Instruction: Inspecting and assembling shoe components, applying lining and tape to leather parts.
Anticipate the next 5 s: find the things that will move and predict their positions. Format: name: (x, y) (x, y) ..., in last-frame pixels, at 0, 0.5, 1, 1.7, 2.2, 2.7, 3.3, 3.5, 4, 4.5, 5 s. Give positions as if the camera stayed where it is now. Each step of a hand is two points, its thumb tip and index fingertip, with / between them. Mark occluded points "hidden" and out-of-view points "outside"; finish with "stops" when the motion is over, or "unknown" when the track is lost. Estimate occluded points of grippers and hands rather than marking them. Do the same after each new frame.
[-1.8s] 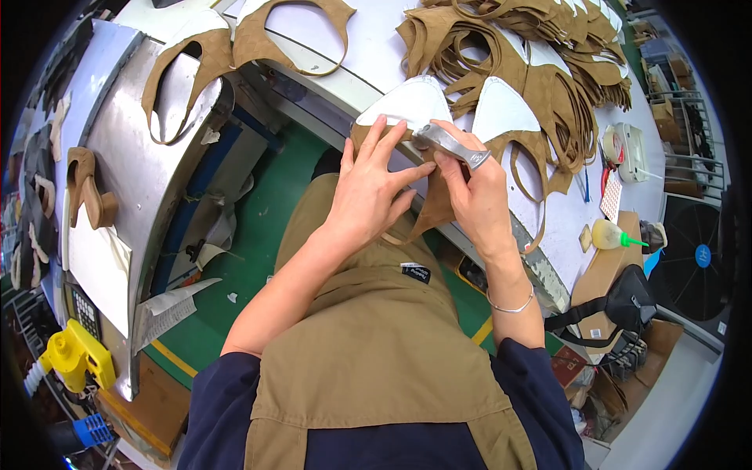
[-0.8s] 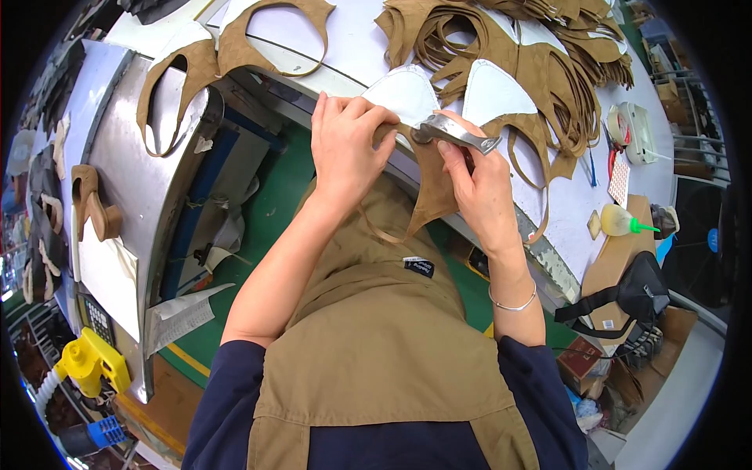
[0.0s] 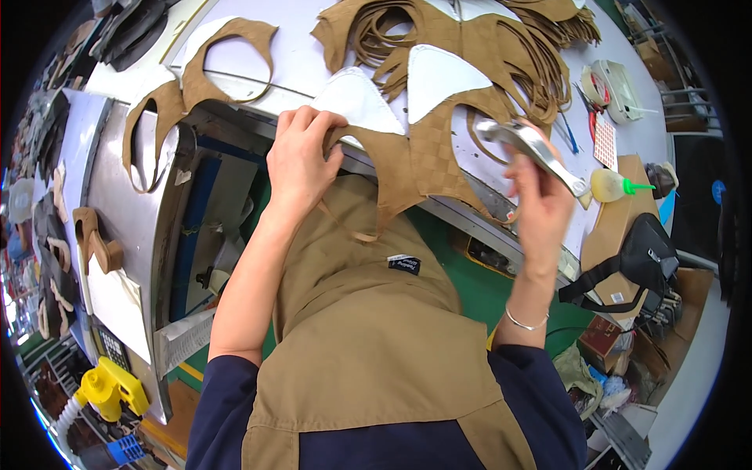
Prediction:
hammer with wooden handle: (535, 150) (575, 229) (567, 229) stops
left hand: (333, 146)/(340, 124) (328, 144)/(341, 123) (324, 131)/(343, 113) (460, 102)/(446, 72) (441, 91)/(434, 79) stops
right hand: (512, 161)/(517, 131) (562, 200)/(570, 183) (484, 96)/(490, 76) (502, 105)/(492, 89) (433, 133)/(442, 131) (432, 118)/(431, 139) (446, 114)/(435, 120) (447, 115)/(437, 115) (444, 111)/(430, 107) (439, 112)/(428, 113) (427, 131)/(440, 124)

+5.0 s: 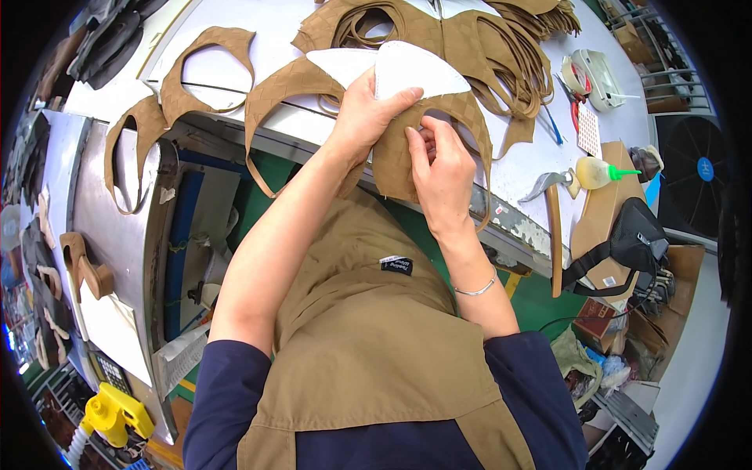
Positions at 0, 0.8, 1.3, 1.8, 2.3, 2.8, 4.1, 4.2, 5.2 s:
hammer with wooden handle: (555, 217) (555, 217) (555, 217) (555, 217) (555, 217) (554, 205) (551, 195) (553, 195) (554, 212)
joined pair of brown suede shoe uppers: (382, 155) (378, 158) (380, 157) (378, 156) (373, 162) (360, 187) (365, 183) (365, 182) (368, 165)
left hand: (422, 91)/(413, 75) (417, 87)/(405, 69) (418, 87)/(407, 71) (416, 86)/(407, 69) (433, 112)/(423, 85) (434, 140)/(444, 107) (429, 123)/(434, 89) (428, 122)/(432, 87) (269, 86)/(264, 65)
right hand: (412, 133)/(424, 126) (410, 119)/(414, 129) (412, 122)/(421, 125) (413, 117)/(415, 134) (485, 134)/(481, 125) (545, 195)/(556, 175) (541, 189)/(546, 164) (544, 186)/(551, 162) (457, 163)/(481, 129)

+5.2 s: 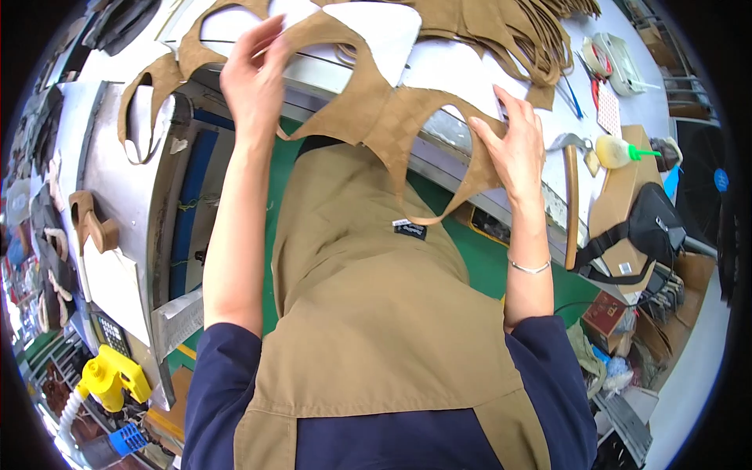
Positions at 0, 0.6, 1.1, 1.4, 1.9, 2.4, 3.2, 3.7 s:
joined pair of brown suede shoe uppers: (382, 115) (384, 114) (185, 55) (176, 60) stops
joined pair of brown suede shoe uppers: hidden hidden hidden outside (461, 6) (433, 90) (427, 83) (421, 85)
left hand: (284, 37)/(280, 18) (304, 59)/(294, 21) (103, 92)/(89, 81) (172, 90)/(151, 76) (381, 56)/(380, 40) (350, 187)/(361, 172) (299, 116)/(291, 104) (317, 88)/(318, 79)
right hand: (474, 121)/(498, 89) (480, 115)/(498, 88) outside (299, 70)/(288, 46) (521, 61)/(526, 50) (478, 187)/(484, 151) (418, 116)/(417, 106) (421, 117)/(417, 107)

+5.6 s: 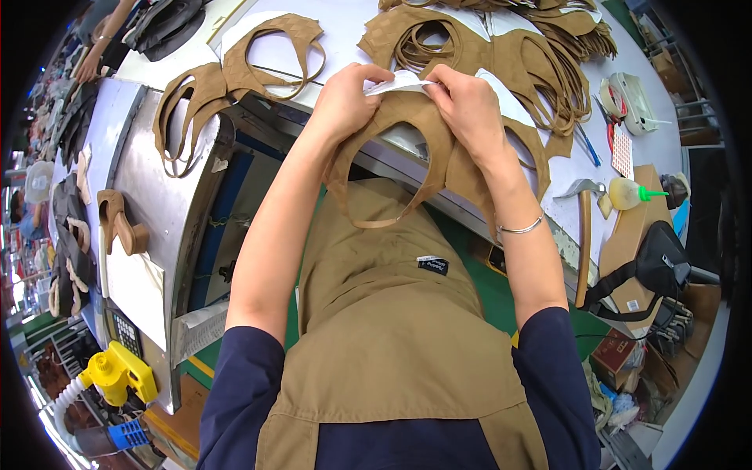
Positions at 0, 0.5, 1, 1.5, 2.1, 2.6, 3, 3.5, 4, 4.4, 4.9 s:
joined pair of brown suede shoe uppers: (452, 159) (449, 155) (446, 160) (449, 167) (448, 155) (451, 163) (452, 165) (451, 164) (458, 157) (465, 144) (459, 134)
left hand: (378, 94)/(389, 77) (376, 106)/(373, 82) (331, 163)/(332, 152) (325, 166)/(329, 148) (338, 172)/(337, 160) (334, 171)/(334, 164) (335, 171)/(334, 164) (336, 169)/(335, 162) (345, 152)/(340, 141) (360, 140)/(337, 118) (270, 160)/(257, 140)
right hand: (430, 85)/(434, 84) (429, 76)/(434, 76) (427, 87)/(432, 86) (424, 105)/(427, 97) (402, 172)/(401, 141) (482, 163)/(479, 156) (507, 188)/(502, 191) (484, 210)/(491, 205) (479, 211)/(487, 198) (482, 196)/(492, 184) (460, 149)/(469, 137)

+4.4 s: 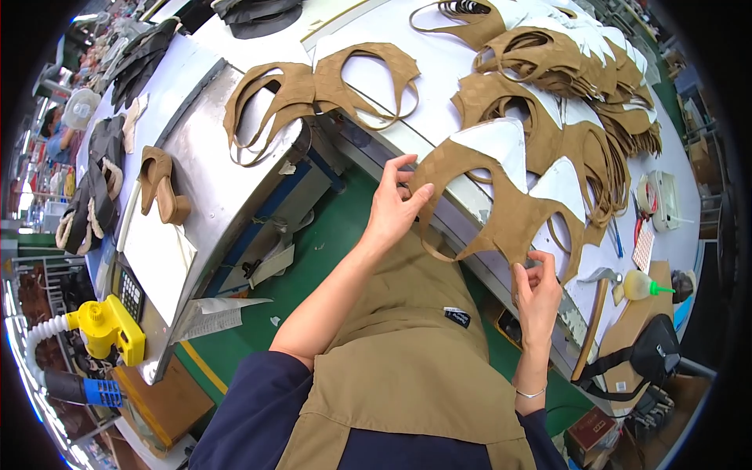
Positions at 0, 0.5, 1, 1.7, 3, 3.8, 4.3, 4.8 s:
joined pair of brown suede shoe uppers: (315, 86) (315, 86) (315, 86) (319, 85) (317, 84) (305, 43) (319, 91) (317, 92)
left hand: (429, 188)/(411, 160) (344, 181)/(336, 158) (263, 133)/(253, 117) (262, 170)/(234, 141) (255, 154)/(254, 150) (210, 83)/(212, 80) (258, 157)/(256, 156) (263, 154)/(258, 146)
right hand: (519, 266)/(530, 257) (517, 222)/(526, 214) (378, 133)/(377, 116) (398, 127)/(401, 119) (402, 87)/(402, 80) (380, 15)/(380, 11) (405, 120)/(403, 116) (394, 120)/(397, 111)

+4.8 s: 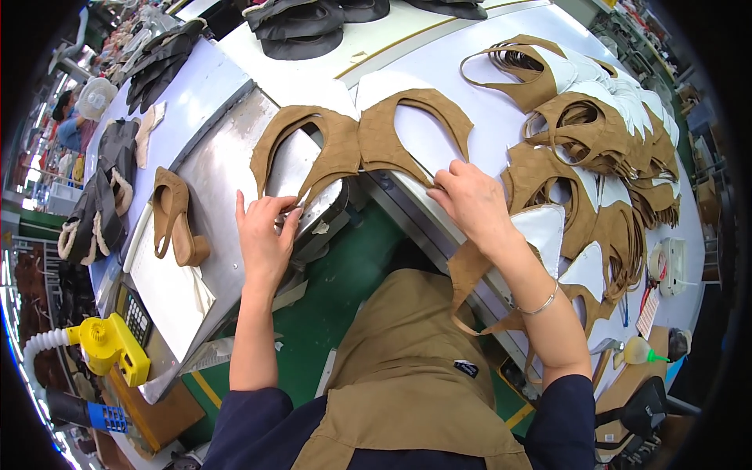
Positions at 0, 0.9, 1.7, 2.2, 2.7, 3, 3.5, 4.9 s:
joined pair of brown suede shoe uppers: (535, 288) (535, 288) (535, 288) (535, 288) (534, 309) (533, 310) (548, 310) (416, 324)
left hand: (296, 209)/(291, 200) (300, 114)/(274, 75) (282, 113)/(266, 80) (479, 341)/(484, 316) (503, 353)/(509, 348) (502, 357)/(511, 356) (505, 378)/(516, 374) (409, 376)/(419, 372)
right hand: (440, 189)/(444, 180) (460, 101)/(446, 64) (459, 98)/(464, 61) (556, 357)/(552, 353) (527, 349)/(521, 347) (523, 344)/(516, 343) (527, 338)/(510, 326) (406, 345)/(395, 324)

